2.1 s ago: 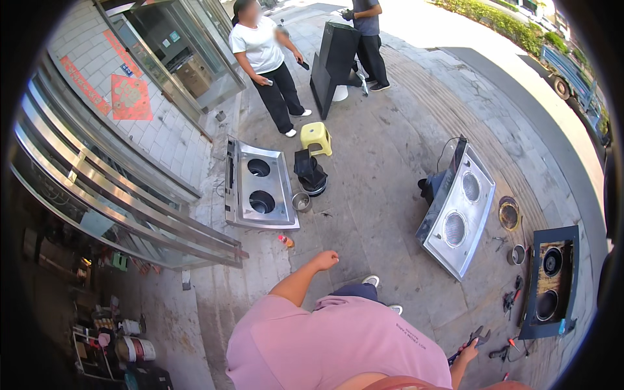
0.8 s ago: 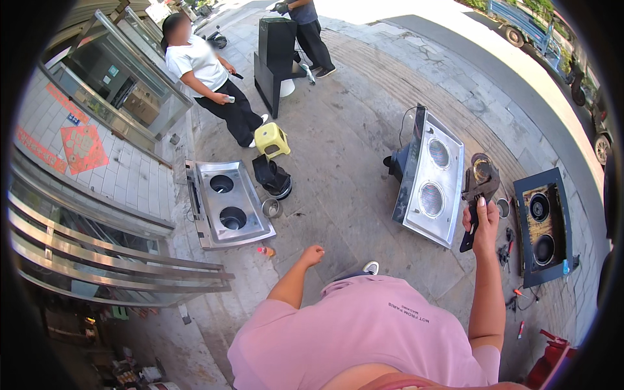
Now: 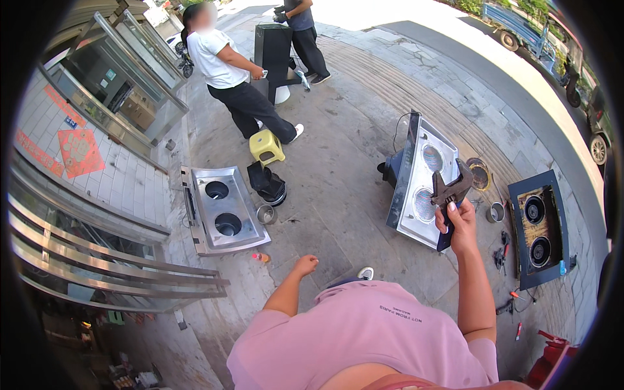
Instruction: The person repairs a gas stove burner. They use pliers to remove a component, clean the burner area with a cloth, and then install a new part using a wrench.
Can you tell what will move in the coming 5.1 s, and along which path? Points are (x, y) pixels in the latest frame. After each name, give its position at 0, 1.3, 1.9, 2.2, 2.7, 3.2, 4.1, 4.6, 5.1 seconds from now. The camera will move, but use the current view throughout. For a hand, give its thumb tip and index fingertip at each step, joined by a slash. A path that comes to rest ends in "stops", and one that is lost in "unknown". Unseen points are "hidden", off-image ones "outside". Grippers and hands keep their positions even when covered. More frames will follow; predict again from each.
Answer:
adjustable wrench with blue handle: (449, 207) (447, 213) (450, 209) (447, 212) (445, 209) (441, 211) (434, 203) (478, 228) (530, 309)
left hand: (317, 260)/(317, 260) (432, 253)/(433, 252) (434, 256)/(434, 256) (432, 255)/(432, 256) (431, 253)/(430, 253) (430, 253)/(430, 252) (427, 248)/(429, 247) (439, 268)/(448, 257) (435, 242)/(433, 238)
right hand: (450, 201)/(442, 202) (453, 204)/(446, 200) (451, 205)/(443, 199) (448, 206)/(440, 199) (446, 203)/(437, 196) (440, 200)/(433, 198) (436, 193)/(428, 193) (486, 221)/(477, 219) (538, 305)/(530, 304)

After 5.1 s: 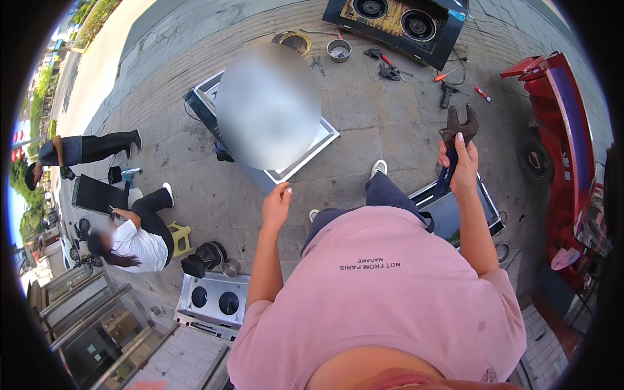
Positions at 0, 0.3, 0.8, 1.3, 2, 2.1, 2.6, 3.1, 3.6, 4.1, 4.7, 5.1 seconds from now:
adjustable wrench with blue handle: (453, 146) (476, 103) (465, 27) (460, 16) (428, 42) (427, 43) (427, 38) stops
gray work glove with red cuff: (372, 54) (372, 54) (372, 54) (372, 54) (372, 59) (372, 60) (410, 24) (409, 38) stops
left hand: (289, 190)/(287, 185) (307, 174)/(307, 173) (311, 71)/(311, 76) (366, 17)/(369, 17) (367, 65)/(370, 63) (367, 64)/(369, 65) (404, 22)/(404, 21) (406, 40)/(407, 36) stops
right hand: (460, 132)/(448, 138) (477, 93)/(469, 96) (465, 22)/(461, 24) (458, 13)/(456, 16) (426, 39)/(425, 41) (425, 39)/(424, 41) (425, 35)/(424, 37) stops

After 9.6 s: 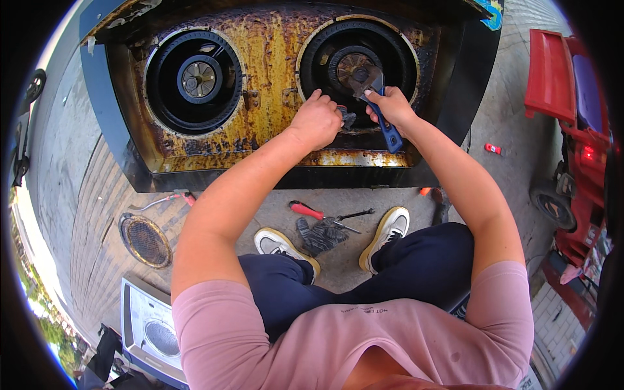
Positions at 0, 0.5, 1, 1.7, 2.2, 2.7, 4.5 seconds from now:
adjustable wrench with blue handle: (375, 103) (371, 108) (373, 102) (375, 105) (369, 112) (371, 111) (363, 106)
gray work glove with red cuff: (346, 117) (341, 120) (344, 115) (309, 123) (310, 126) (334, 106) (306, 111)
left hand: (338, 124)/(332, 115) (335, 130)/(331, 119) (339, 123)/(335, 111) (350, 130)/(345, 122) (346, 130)/(345, 129) (321, 112)/(321, 104) (343, 121)/(338, 118)
right hand: (365, 91)/(368, 100) (362, 95)/(360, 101) (360, 86)/(364, 96) (356, 102)/(358, 110) (349, 102)/(351, 109) (352, 102)/(349, 110) (347, 95)/(352, 102)

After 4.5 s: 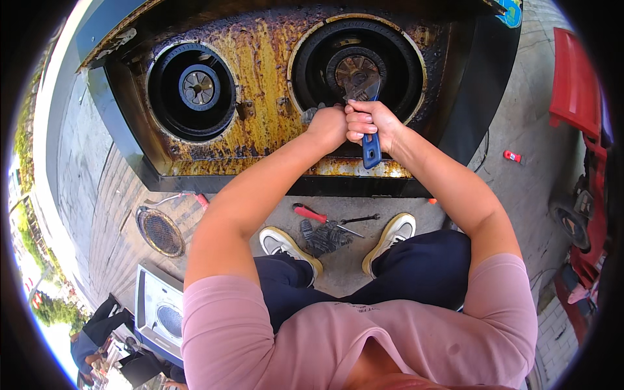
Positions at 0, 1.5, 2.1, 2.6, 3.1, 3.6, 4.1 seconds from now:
adjustable wrench with blue handle: (367, 113) (369, 108) (373, 111) (370, 110) (350, 149) (340, 215) (356, 212)
gray work glove with red cuff: (311, 114) (296, 75) (312, 86) (328, 99) (267, 121) (286, 238) (182, 264)
left hand: (350, 125)/(345, 121) (315, 102)/(316, 99) (324, 117)/(331, 116) (319, 94)/(324, 90) (256, 103)/(260, 98) (300, 216)/(311, 181) (183, 255)/(186, 237)
right hand: (350, 100)/(354, 109) (351, 96)/(353, 106) (354, 97)/(356, 106) (353, 96)/(355, 105) (335, 149)/(342, 164) (336, 232)/(351, 241) (355, 232)/(365, 236)

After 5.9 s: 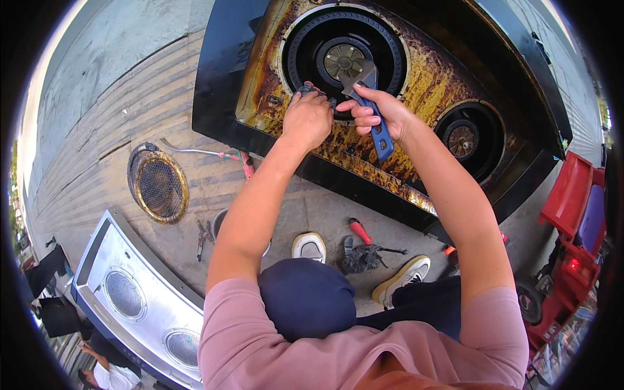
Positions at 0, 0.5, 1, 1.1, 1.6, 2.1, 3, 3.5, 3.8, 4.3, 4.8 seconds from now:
adjustable wrench with blue handle: (369, 103) (366, 99) (356, 99) (357, 99) (361, 102) (359, 100) (364, 97) (367, 91) (373, 91) (382, 70) (393, 52)
gray work glove with red cuff: (314, 94) (313, 93) (314, 93) (311, 92) (308, 92) (309, 90) (312, 93) (324, 99) (328, 100) (312, 88) (318, 89)
left hand: (330, 112)/(327, 102) (330, 111)/(326, 105) (332, 110)/(327, 109) (330, 110)/(326, 108) (330, 110)/(327, 107) (336, 111)/(329, 109) (335, 111)/(331, 109) (337, 112)/(337, 109) (336, 112)/(338, 110) (325, 101)/(320, 101) (325, 66)/(315, 67)
right hand: (356, 86)/(340, 107) (352, 83)/(339, 105) (347, 78)/(336, 96) (348, 80)/(339, 98) (349, 82)/(338, 100) (346, 78)/(335, 97) (343, 79)/(344, 91) (347, 80)/(355, 93) (348, 81)/(360, 92) (361, 76)/(378, 79) (371, 64)/(365, 59)

